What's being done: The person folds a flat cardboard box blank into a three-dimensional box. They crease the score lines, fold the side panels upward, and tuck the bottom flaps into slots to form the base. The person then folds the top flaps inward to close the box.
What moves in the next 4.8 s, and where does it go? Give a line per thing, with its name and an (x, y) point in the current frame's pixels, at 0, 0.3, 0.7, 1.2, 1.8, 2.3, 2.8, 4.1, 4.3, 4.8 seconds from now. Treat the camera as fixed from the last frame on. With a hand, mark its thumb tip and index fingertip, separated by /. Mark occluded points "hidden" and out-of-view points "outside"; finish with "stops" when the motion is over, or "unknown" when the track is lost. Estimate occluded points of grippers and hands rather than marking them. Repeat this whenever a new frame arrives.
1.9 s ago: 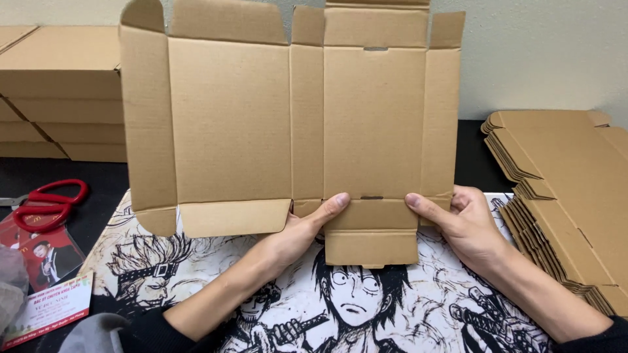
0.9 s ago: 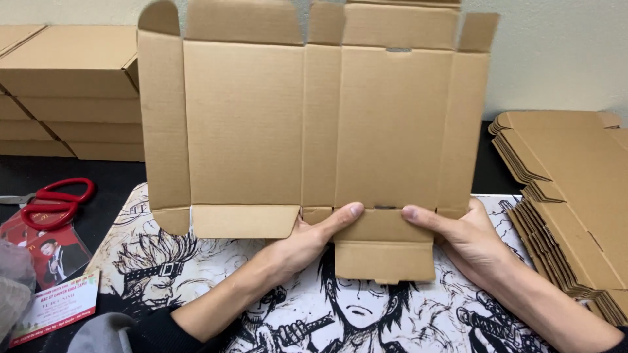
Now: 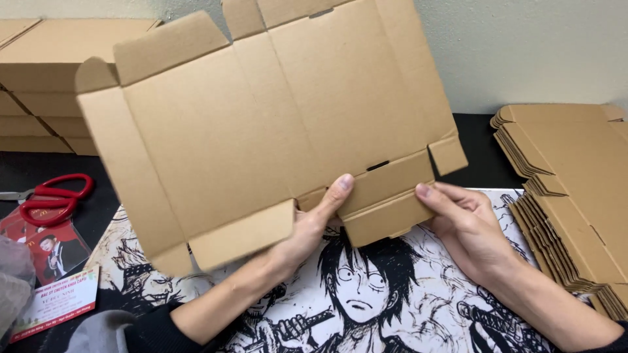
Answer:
brown cardboard box blank: (280, 113) (304, 121) (403, 57) (369, 89) (386, 85) (384, 84) (385, 89) (419, 99) (422, 101) (449, 89)
right hand: (424, 189)/(411, 183) (442, 176)/(442, 176) (481, 159)/(480, 152) (471, 165)/(481, 157) (457, 163)/(464, 157) (450, 169)/(455, 163) (457, 168)/(456, 170) (435, 177)/(425, 197) (419, 191)/(422, 181) (420, 194)/(421, 182)

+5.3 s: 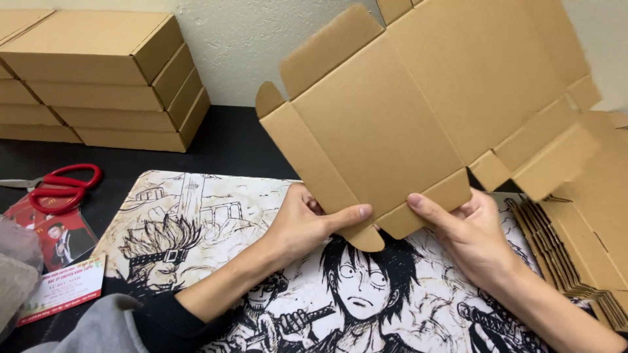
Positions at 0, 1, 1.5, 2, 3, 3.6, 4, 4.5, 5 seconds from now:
brown cardboard box blank: (442, 90) (422, 82) (403, 72) (382, 55) (359, 86) (355, 119) (361, 110) (346, 101) (341, 117)
left hand: (367, 209)/(367, 192) (351, 196)/(352, 187) (350, 188)/(344, 181) (344, 179)/(339, 177) (386, 211)/(356, 182) (380, 223)/(356, 189) (377, 216)/(363, 186) (351, 200)/(359, 188) (314, 202)/(353, 192)
right hand: (416, 203)/(417, 193) (466, 167)/(473, 147) (449, 169)/(455, 155) (449, 167)/(443, 171) (470, 163)/(467, 159) (465, 162)/(461, 156) (448, 179)/(435, 166) (424, 192)/(409, 176) (430, 190)/(413, 171)

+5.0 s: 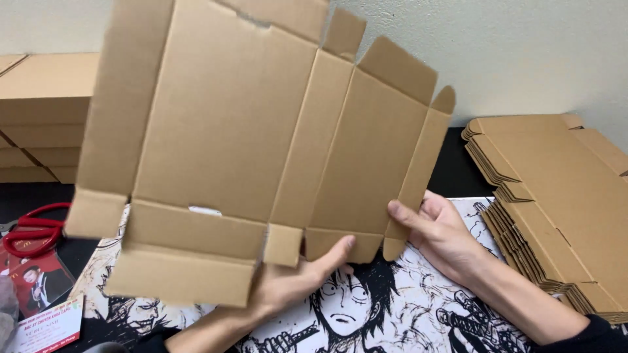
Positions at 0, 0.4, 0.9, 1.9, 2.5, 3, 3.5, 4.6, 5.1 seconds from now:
brown cardboard box blank: (309, 140) (318, 145) (306, 128) (342, 150) (368, 131) (369, 124) (367, 124) (393, 126) (409, 127)
left hand: (290, 223)/(328, 210) (284, 241)/(332, 229) (345, 223)/(356, 237) (262, 168)/(285, 185) (295, 191)/(294, 185) (297, 180)/(292, 184) (326, 203)/(302, 193) (343, 214)/(333, 201) (349, 220)/(335, 207)
right hand: (396, 204)/(382, 186) (393, 210)/(381, 188) (392, 213)/(385, 193) (445, 171)/(445, 169) (443, 174)/(456, 169) (433, 171)/(442, 167) (427, 175)/(437, 165) (405, 195)/(410, 180) (384, 212)/(389, 198)

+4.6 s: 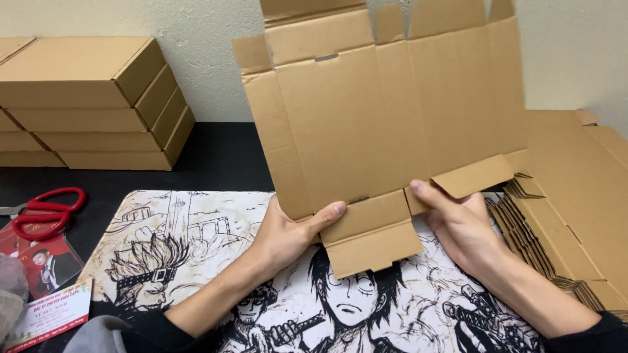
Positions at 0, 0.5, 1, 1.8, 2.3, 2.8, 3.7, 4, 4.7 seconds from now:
brown cardboard box blank: (404, 116) (421, 116) (390, 87) (378, 80) (333, 73) (363, 68) (381, 73) (386, 72) (371, 87)
left hand: (352, 203)/(342, 190) (358, 209)/(344, 196) (349, 197)/(334, 184) (353, 204)/(331, 180) (355, 226)/(347, 222) (327, 190)/(315, 185) (319, 178)/(339, 174) (295, 168)/(347, 169) (335, 191)/(332, 181)
right hand: (413, 187)/(419, 172) (392, 203)/(397, 189) (387, 205)/(386, 203) (382, 205)/(385, 193) (377, 209)/(384, 199) (449, 166)/(447, 162) (439, 170)/(428, 211) (445, 164)/(424, 193) (425, 172)/(416, 184)

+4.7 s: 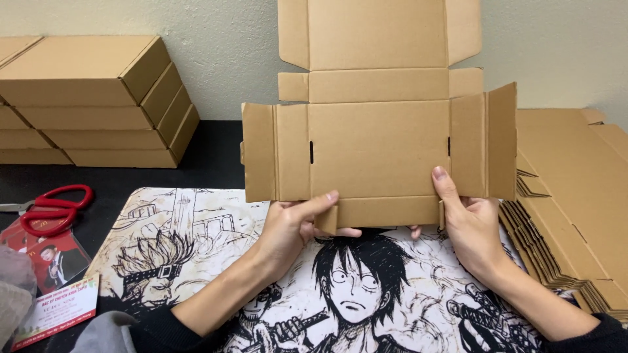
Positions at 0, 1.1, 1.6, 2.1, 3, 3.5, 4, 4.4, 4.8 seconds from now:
brown cardboard box blank: (379, 85) (374, 102) (376, 105) (370, 112) (368, 135) (364, 149) (368, 155) (371, 170) (363, 185)
left hand: (343, 189)/(339, 179) (323, 178)/(325, 174) (318, 184)/(299, 146) (310, 184)/(299, 142) (304, 184)/(313, 174) (295, 164)/(297, 172) (300, 169)/(307, 142) (307, 168)/(295, 151) (303, 176)/(305, 150)
right hand: (433, 171)/(424, 183) (439, 188)/(460, 132) (419, 188)/(452, 135) (423, 186)/(443, 140) (441, 175)/(435, 171) (436, 184)/(440, 150) (437, 183)/(438, 140) (449, 170)/(454, 149) (431, 190)/(432, 142)

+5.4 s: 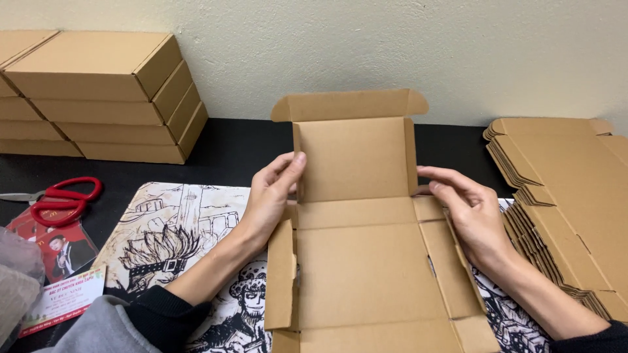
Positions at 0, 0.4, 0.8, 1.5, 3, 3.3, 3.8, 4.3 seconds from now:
brown cardboard box blank: (357, 213) (367, 226) (370, 240) (370, 243) (358, 191) (372, 203) (376, 193) (346, 155)
left hand: (303, 157)/(312, 158) (319, 173)/(317, 160) (312, 169)/(314, 139) (298, 176)/(318, 132) (302, 187)/(315, 153) (317, 197)/(337, 180) (340, 215)/(344, 206) (301, 179)/(301, 179)
right hand: (432, 187)/(419, 166) (436, 175)/(451, 139) (431, 183)/(448, 134) (429, 189)/(444, 134) (390, 220)/(382, 187) (391, 217)/(388, 198) (403, 208)/(398, 187) (440, 190)/(442, 157)

